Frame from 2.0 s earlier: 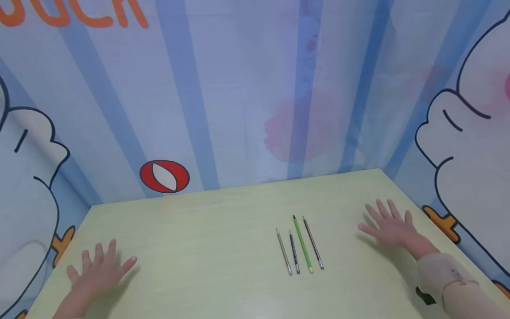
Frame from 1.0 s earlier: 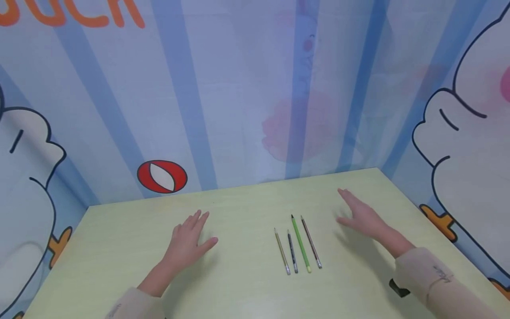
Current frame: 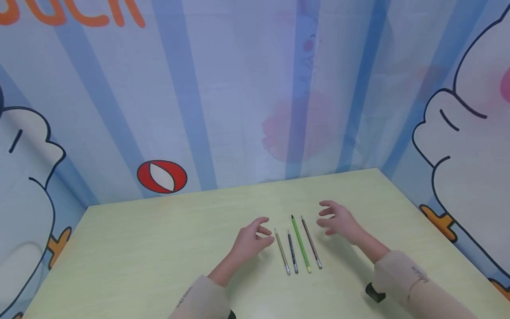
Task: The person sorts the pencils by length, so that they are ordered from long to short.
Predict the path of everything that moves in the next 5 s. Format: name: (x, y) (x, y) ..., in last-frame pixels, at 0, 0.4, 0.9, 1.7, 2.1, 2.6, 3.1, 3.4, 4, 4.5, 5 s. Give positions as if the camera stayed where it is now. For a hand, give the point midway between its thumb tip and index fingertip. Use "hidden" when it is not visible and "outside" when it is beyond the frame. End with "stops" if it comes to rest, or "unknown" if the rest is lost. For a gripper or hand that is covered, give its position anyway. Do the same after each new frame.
left hand: (270, 222) (286, 225) (296, 228) (299, 229) (299, 231) (299, 232) (300, 231) (301, 232) (300, 233) (299, 231) (296, 225)
right hand: (313, 207) (307, 216) (306, 221) (304, 228) (304, 229) (303, 230) (304, 229) (303, 229) (303, 229) (304, 229) (306, 220)

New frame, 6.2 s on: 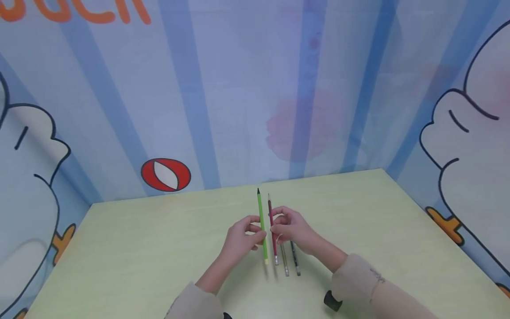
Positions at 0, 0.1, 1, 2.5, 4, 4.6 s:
green pencil: (262, 226) (258, 229) (202, 241) (183, 252) stops
dark red striped pencil: (273, 229) (267, 231) (231, 240) (210, 240) (200, 250) (199, 253)
left hand: (263, 221) (260, 223) (208, 232) (191, 242) stops
right hand: (268, 217) (264, 220) (230, 226) (210, 226) (201, 233) (201, 239)

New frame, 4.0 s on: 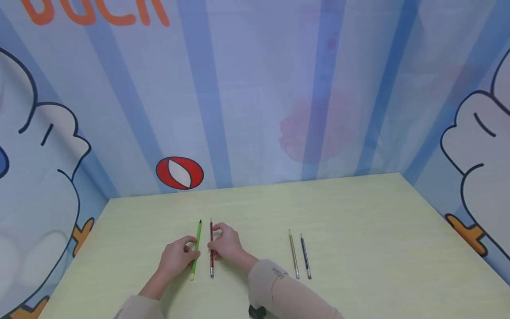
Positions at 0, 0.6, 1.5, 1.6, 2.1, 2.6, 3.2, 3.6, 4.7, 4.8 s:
left hand: (202, 239) (202, 240) (202, 240) (203, 240) (204, 241) (202, 242) (225, 233) (250, 229) (285, 235) (286, 235)
right hand: (212, 231) (212, 237) (210, 237) (210, 237) (210, 237) (214, 237) (248, 230) (273, 224) (298, 230) (298, 230)

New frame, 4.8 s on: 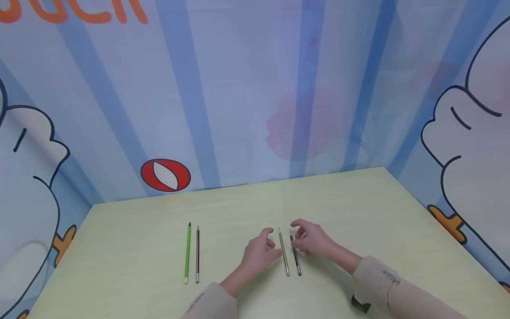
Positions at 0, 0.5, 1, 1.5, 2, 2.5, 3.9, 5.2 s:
yellow striped pencil: (284, 252) (284, 252) (283, 252) (284, 250) (284, 250) (284, 249) (281, 233) (278, 243)
short dark blue pencil: (295, 253) (295, 253) (296, 252) (297, 252) (297, 252) (297, 250) (289, 232) (283, 244)
left hand: (275, 233) (281, 235) (284, 241) (281, 238) (282, 239) (282, 240) (281, 225) (277, 234)
right hand: (287, 228) (286, 233) (287, 234) (288, 235) (288, 236) (289, 234) (286, 217) (281, 226)

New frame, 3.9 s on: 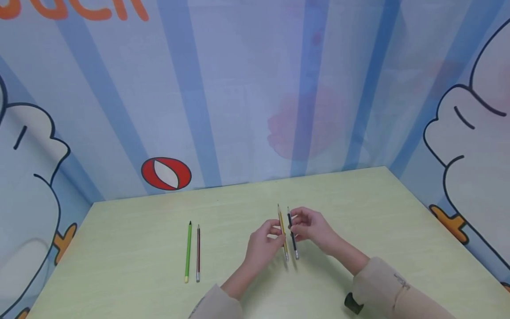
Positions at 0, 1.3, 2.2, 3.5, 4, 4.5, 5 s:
yellow striped pencil: (282, 232) (279, 242) (231, 236) (210, 249) (210, 251) stops
short dark blue pencil: (292, 233) (288, 243) (289, 244) (292, 245) (291, 244) (287, 244) (277, 241)
left hand: (282, 224) (278, 233) (233, 226) (214, 240) stops
right hand: (287, 217) (282, 225) (284, 226) (285, 227) (284, 227) (281, 226) (271, 224)

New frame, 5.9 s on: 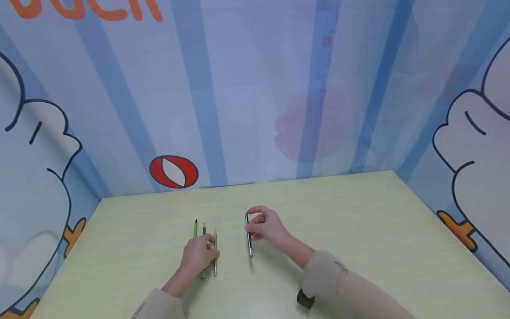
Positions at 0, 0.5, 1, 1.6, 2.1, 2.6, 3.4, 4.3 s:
short dark blue pencil: (249, 233) (234, 239) (229, 244) (229, 247) (228, 249) (227, 252) (225, 254) (223, 254)
right hand: (246, 215) (233, 221) (228, 227) (227, 230) (225, 233) stops

